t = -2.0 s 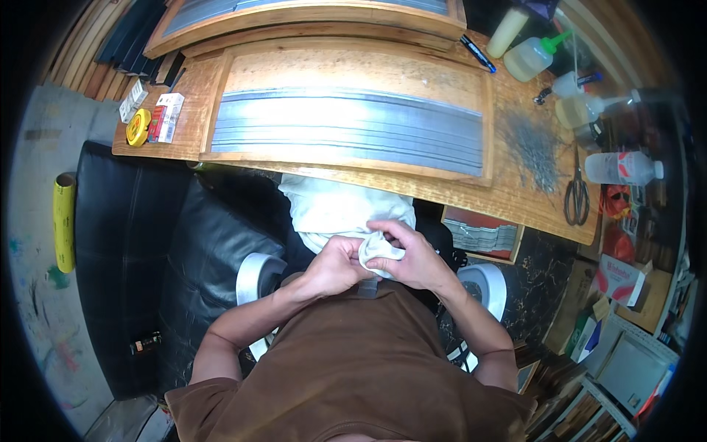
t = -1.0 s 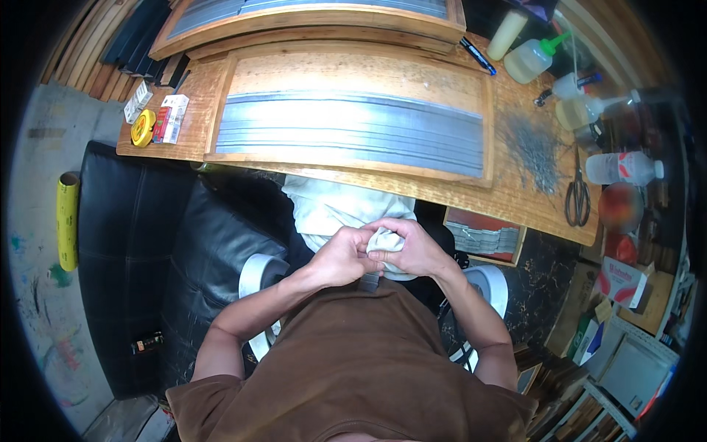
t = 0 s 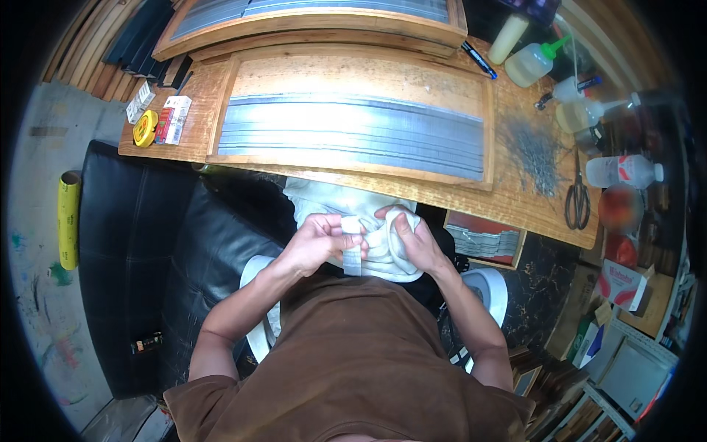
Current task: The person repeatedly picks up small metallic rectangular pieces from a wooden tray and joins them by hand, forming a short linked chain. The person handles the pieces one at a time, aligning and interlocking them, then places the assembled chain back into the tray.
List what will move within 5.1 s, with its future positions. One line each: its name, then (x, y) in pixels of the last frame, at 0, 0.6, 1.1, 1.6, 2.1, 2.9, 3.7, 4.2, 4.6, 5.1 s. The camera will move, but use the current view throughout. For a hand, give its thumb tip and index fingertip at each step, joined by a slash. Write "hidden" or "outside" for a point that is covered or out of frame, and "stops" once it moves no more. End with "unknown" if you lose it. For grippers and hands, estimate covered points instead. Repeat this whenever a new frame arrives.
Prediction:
strip of small metal pieces: (351, 246) (359, 221) (349, 223) (373, 193) (370, 179) (367, 232) (351, 231) (347, 241) stops
white cloth: (362, 221) (357, 215) (360, 227) (327, 208) stops
left hand: (361, 238)/(366, 233) (369, 222)/(371, 216) (349, 220)/(350, 213) (378, 189)/(385, 183) (381, 191)/(386, 186) (363, 235)/(384, 225) (359, 235)/(359, 237) (359, 243)/(362, 237) stops
right hand: (395, 213)/(377, 219) (372, 237)/(370, 224) (388, 261)/(378, 230) (379, 198)/(373, 178) (373, 188)/(372, 171) (375, 239)/(374, 222) (351, 240)/(349, 219) (353, 244)/(350, 232) (353, 242)/(354, 230) (353, 242)/(359, 233)

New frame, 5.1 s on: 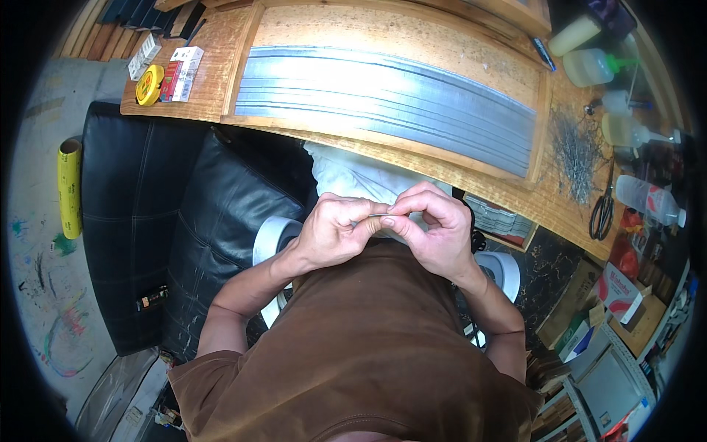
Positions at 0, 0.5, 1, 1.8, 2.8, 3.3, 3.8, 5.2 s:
strip of small metal pieces: (378, 215) (381, 215) (376, 214) (433, 187) (399, 208) (384, 213) (385, 220) (381, 218)
left hand: (388, 221)/(394, 210) (390, 220)/(394, 209) (387, 220)/(392, 208) (426, 192)/(442, 180) (412, 201)/(419, 202) (394, 222)/(391, 220) (395, 226)/(400, 220) (384, 227)/(387, 227)
right hand: (384, 221)/(393, 213) (387, 219)/(396, 215) (386, 216)/(391, 212) (461, 189)/(466, 183) (413, 187)/(403, 184) (387, 221)/(391, 209) (391, 220)/(389, 211) (388, 226)/(389, 211)

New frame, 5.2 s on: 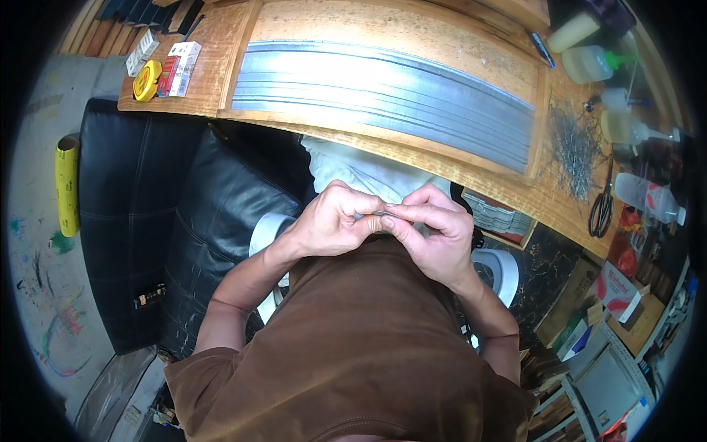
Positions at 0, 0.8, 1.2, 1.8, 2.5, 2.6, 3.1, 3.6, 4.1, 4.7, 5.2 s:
strip of small metal pieces: (379, 213) (380, 214) (379, 212) (380, 212) (379, 211) (379, 210) (379, 210) (380, 205) (407, 180) (380, 181) (397, 194)
left hand: (382, 222)/(385, 222) (377, 219)/(389, 213) (383, 217)/(392, 205) (383, 219)/(391, 207) (385, 217)/(391, 206) (386, 216)/(393, 204) (383, 214)/(391, 203) (387, 207)/(397, 200) (410, 187)/(420, 172) (395, 181)/(403, 173) (399, 189)/(418, 175)
right hand: (386, 221)/(387, 206) (381, 222)/(385, 206) (385, 219)/(397, 212) (387, 217)/(399, 213) (389, 215)/(398, 210) (389, 214)/(399, 210) (387, 215)/(395, 208) (526, 192)/(534, 189) (425, 185)/(430, 174) (414, 194)/(421, 178) (408, 205)/(423, 166)

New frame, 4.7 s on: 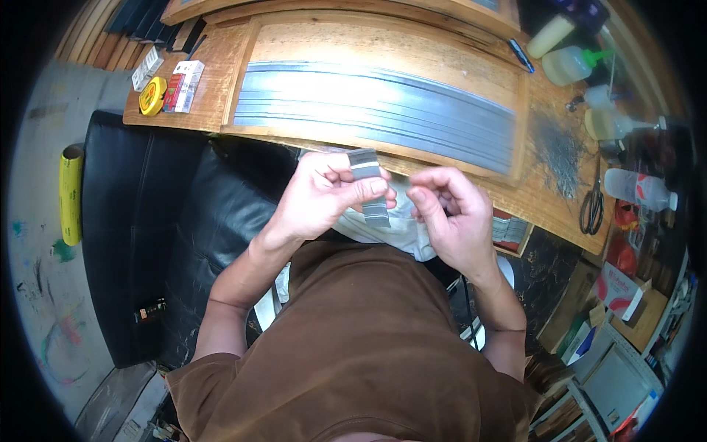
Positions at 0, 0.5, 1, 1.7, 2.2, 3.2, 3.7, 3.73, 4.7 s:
strip of small metal pieces: (370, 188) (386, 200) (393, 170) (380, 210) (379, 210) (373, 216) (374, 220) (374, 220) (381, 204)
left hand: (384, 187)/(391, 180) (388, 195)/(404, 180) (395, 180)/(408, 172) (392, 213)/(399, 210) (386, 224)/(383, 226) (377, 221)/(380, 221) (380, 224)/(385, 220) (381, 224)/(385, 219) (389, 213)/(394, 213)
right hand: (402, 199)/(408, 184) (397, 210)/(408, 172) (398, 177)/(398, 159) (382, 204)/(380, 191) (371, 216)/(372, 205) (376, 223)/(378, 209) (376, 226)/(378, 214) (376, 226)/(378, 214) (383, 207)/(381, 194)

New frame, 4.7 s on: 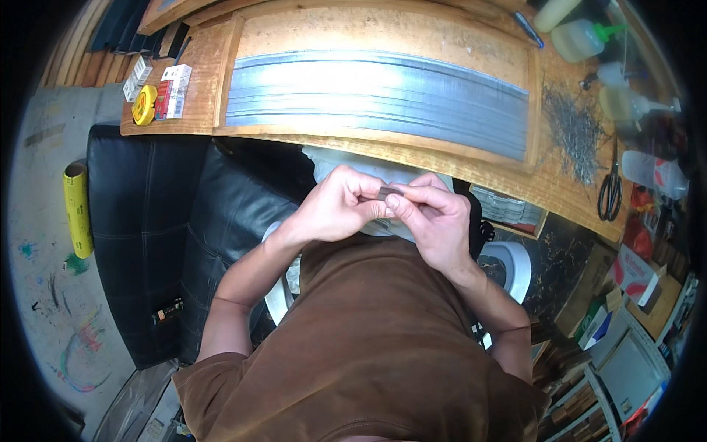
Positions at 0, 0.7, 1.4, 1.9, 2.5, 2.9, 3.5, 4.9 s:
strip of small metal pieces: (389, 197) (378, 214) (377, 215) (376, 215) (379, 212) (385, 206) (384, 175) (381, 213)
left hand: (398, 205)/(403, 205) (383, 218)/(390, 206) (378, 218)/(387, 208) (381, 218)/(388, 208) (386, 218)/(392, 207) (393, 212)/(402, 203) (385, 174)/(402, 155) (385, 218)/(398, 204)
right hand: (391, 200)/(388, 186) (382, 221)/(384, 203) (385, 221)/(395, 213) (388, 218)/(396, 212) (404, 211)/(411, 209) (475, 193)/(477, 189) (393, 177)/(394, 162) (383, 219)/(384, 207)

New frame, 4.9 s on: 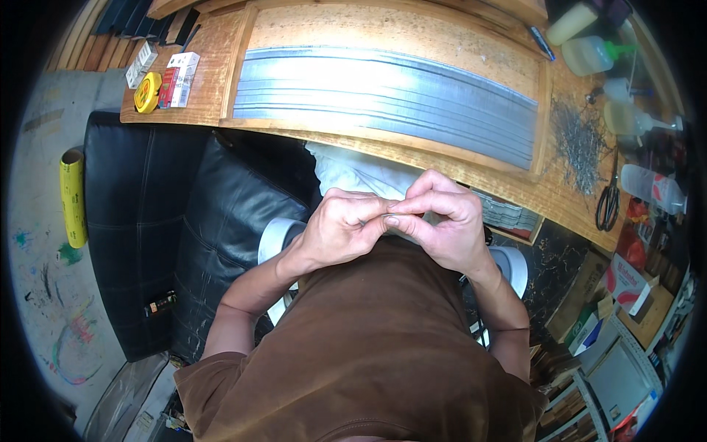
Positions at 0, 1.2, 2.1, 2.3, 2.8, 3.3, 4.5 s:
strip of small metal pieces: (388, 214) (394, 212) (390, 214) (388, 218) (388, 212) (389, 210) (393, 232)
left hand: (390, 219)/(404, 206) (395, 225)/(401, 223) (395, 220)/(393, 218) (396, 219)/(397, 219) (396, 217)/(393, 219) (397, 217)/(400, 215) (407, 230)/(415, 225)
right hand: (390, 220)/(392, 208) (392, 221)/(390, 201) (389, 221)/(389, 207) (389, 225)/(390, 210) (390, 219)/(393, 204) (391, 218)/(396, 206) (403, 194)/(393, 198)

